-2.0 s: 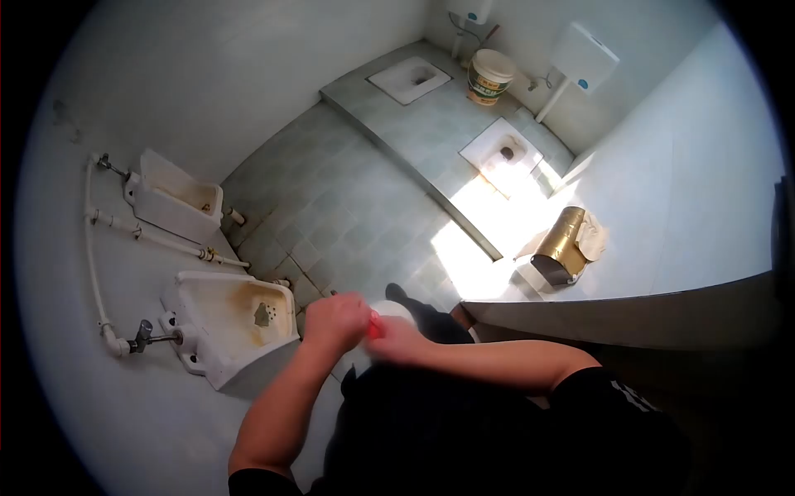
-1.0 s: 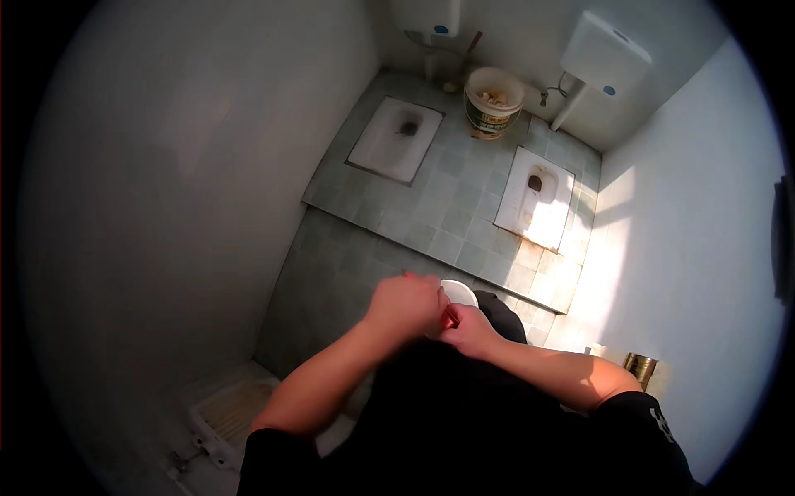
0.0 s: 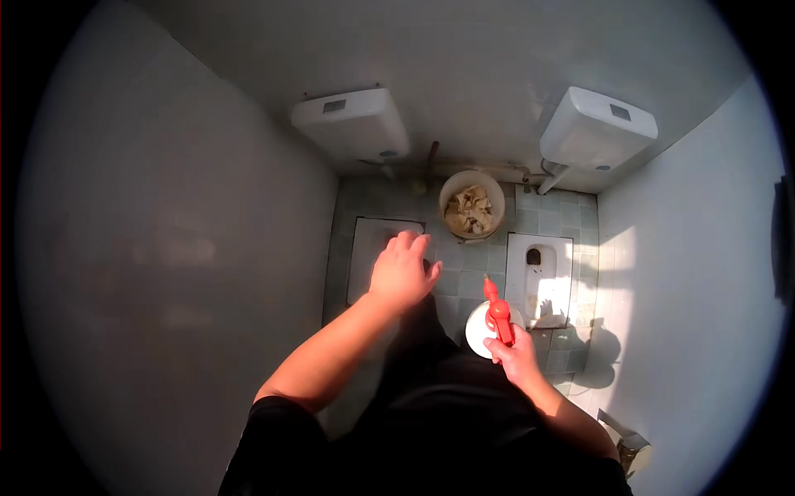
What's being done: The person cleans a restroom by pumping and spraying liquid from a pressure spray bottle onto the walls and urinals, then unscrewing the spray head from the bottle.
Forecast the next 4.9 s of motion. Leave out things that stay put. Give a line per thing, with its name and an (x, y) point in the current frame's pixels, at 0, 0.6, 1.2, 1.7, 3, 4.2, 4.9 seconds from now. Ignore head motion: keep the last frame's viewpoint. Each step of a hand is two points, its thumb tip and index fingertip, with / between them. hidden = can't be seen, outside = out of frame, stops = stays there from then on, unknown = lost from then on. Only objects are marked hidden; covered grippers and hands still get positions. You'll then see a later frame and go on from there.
white pressure spray bottle with red head: (494, 326) (503, 232) (512, 236) (591, 258) (644, 253) (606, 231) (642, 179)
left hand: (438, 265)/(425, 235) (351, 123)/(341, 111) (351, 125)/(346, 113) (585, 127)/(592, 109) (555, 199)/(561, 179) (327, 304)/(324, 304) (389, 327)/(381, 320)
right hand: (487, 339)/(491, 332) (506, 245)/(507, 245) (512, 248)/(512, 252) (589, 267)/(587, 271) (651, 260)/(640, 266) (636, 214)/(626, 226) (669, 167)/(659, 172)

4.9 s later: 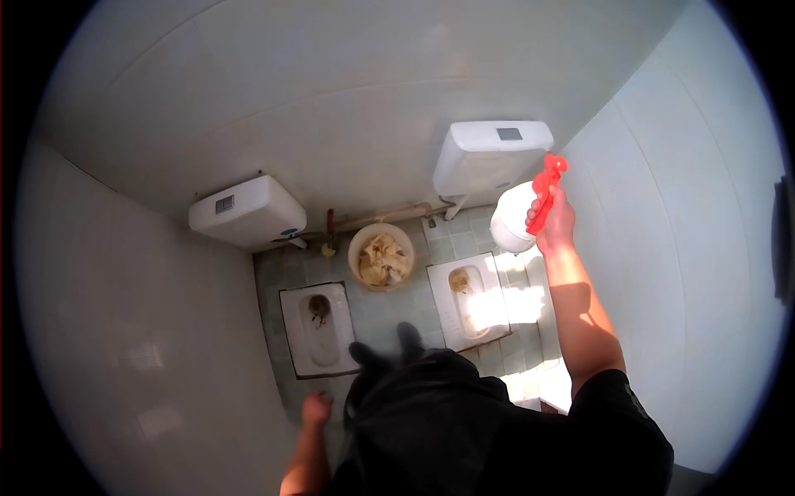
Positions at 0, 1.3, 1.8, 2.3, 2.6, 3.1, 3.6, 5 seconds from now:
white pressure spray bottle with red head: (525, 208) (215, 319) (233, 326) (254, 343) (230, 336) (149, 337) hidden hidden
left hand: (332, 399)/(323, 394) (275, 460)/(274, 460) (261, 449)/(260, 447) (264, 451)/(262, 449) (265, 445)/(262, 443) (270, 438)/(266, 434) (147, 409)/(86, 357) (141, 373)/(115, 321)
right hand: (553, 187)/(542, 196) (211, 293)/(214, 306) (229, 307)/(232, 317) (250, 321)/(252, 333) (235, 317)/(236, 329) (148, 335)/(160, 344) unknown

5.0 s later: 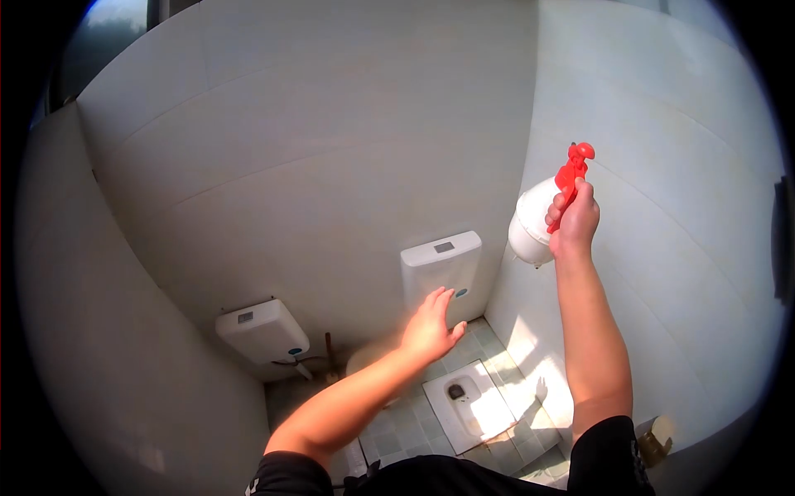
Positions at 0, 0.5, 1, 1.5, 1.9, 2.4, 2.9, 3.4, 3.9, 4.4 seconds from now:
white pressure spray bottle with red head: (544, 213) (482, 248) (462, 289) (425, 346) (423, 354) (422, 357) (423, 355) (434, 387) (451, 380) (456, 390)
left hand: (463, 324)/(448, 290) (398, 375)/(387, 362) (330, 451)/(320, 445) (358, 444)/(349, 433) (353, 457)/(342, 449) (348, 450)/(337, 443) (405, 383)/(389, 351) (413, 375)/(410, 358) (444, 346)/(447, 328) (445, 375)/(446, 366)
right hand: (580, 180)/(571, 195) (512, 212)/(509, 228) (474, 267)/(472, 280) (440, 319)/(438, 333) (433, 327)/(433, 340) (427, 332)/(429, 346) (430, 351)/(432, 356) (422, 417)/(419, 405) (435, 429)/(427, 411) (431, 436)/(427, 421)

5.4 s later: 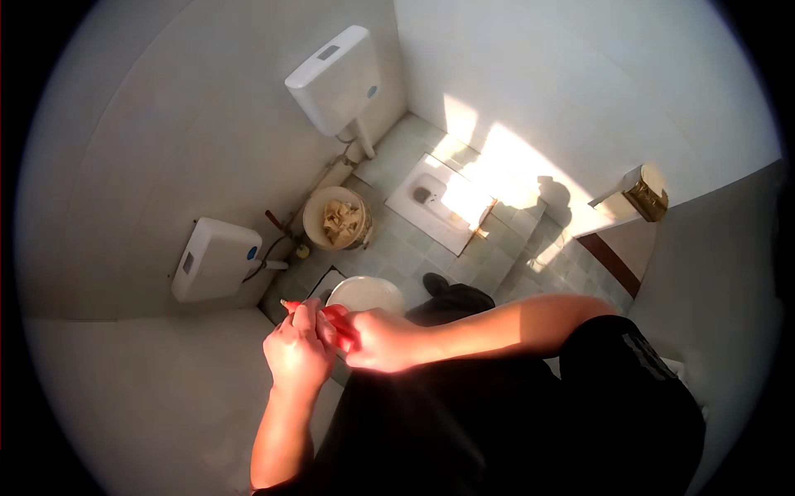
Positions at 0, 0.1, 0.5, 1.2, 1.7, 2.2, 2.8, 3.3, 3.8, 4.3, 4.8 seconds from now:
white pressure spray bottle with red head: (358, 306) (357, 308) (360, 304) (365, 303) (359, 306) (312, 387) (389, 421) (433, 427) (424, 464) outside (339, 492)
left hand: (318, 315)/(314, 306) (319, 320)/(318, 313) (303, 321)/(306, 308) (273, 325)/(278, 312) (323, 313)/(318, 309) (266, 391)/(260, 401) (373, 437)/(378, 440) (429, 441)/(430, 451) (521, 425)/(527, 421) (556, 383)/(558, 381) (543, 390)/(544, 390)
right hand: (351, 356)/(347, 341) (355, 357)/(355, 343) (352, 351)/(352, 333) (358, 350)/(355, 331) (354, 346)/(347, 327) (334, 383)/(325, 373) (410, 417)/(401, 420) (455, 420)/(444, 428) (410, 462)/(417, 456) outside (296, 482)/(311, 483)

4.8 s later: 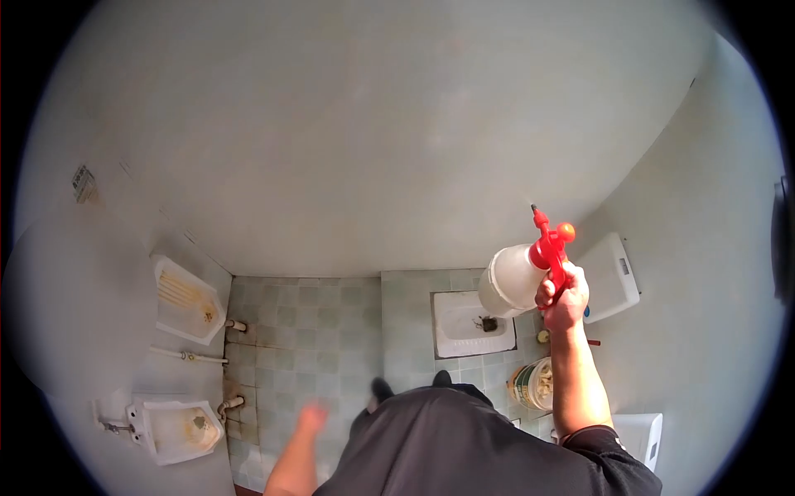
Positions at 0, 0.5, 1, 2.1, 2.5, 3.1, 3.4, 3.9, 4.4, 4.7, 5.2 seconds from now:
white pressure spray bottle with red head: (524, 270) (570, 254) (576, 285) (552, 313) (555, 315) (560, 317) (563, 320) (564, 322) (621, 252) (659, 202) (706, 153)
left hand: (327, 412)/(321, 410) (333, 403)/(330, 403) (503, 284)/(499, 286) (555, 291)/(543, 302) (572, 254)/(566, 264) (580, 251)/(580, 262) (581, 252)/(582, 266) (583, 258)/(584, 272) (472, 298)/(474, 301) (468, 287)/(472, 289) (376, 330)/(380, 334)
right hand: (568, 263)/(556, 270) (619, 259)/(605, 267) (621, 294)/(597, 304) (573, 326)/(550, 318) (576, 332)/(560, 325) (581, 338)/(563, 326) (583, 340)/(566, 330) (587, 341)/(569, 335) (660, 256)/(645, 263) (704, 203)/(692, 211) (739, 133)/(731, 133)

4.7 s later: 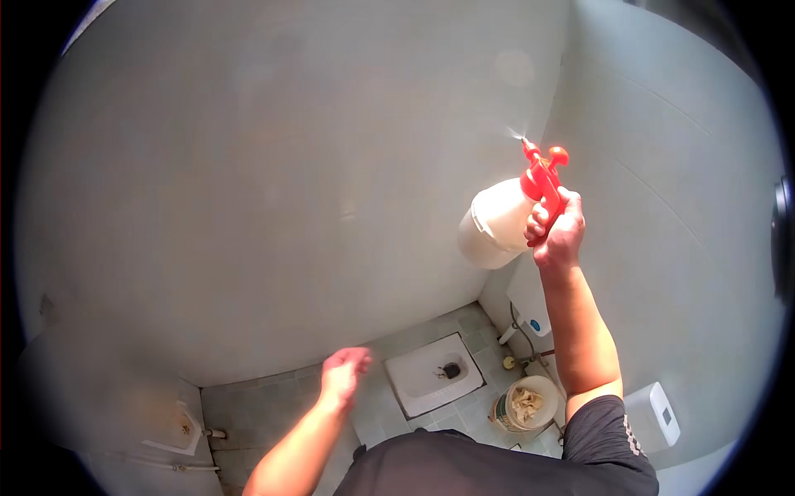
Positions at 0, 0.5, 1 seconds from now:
white pressure spray bottle with red head: (508, 213) (561, 134) (553, 136)
left hand: (360, 351)/(366, 352) (316, 405)/(321, 408) (325, 464)/(333, 471)
right hand: (564, 188)/(550, 204) (595, 90)/(584, 97) (598, 83)/(591, 96)

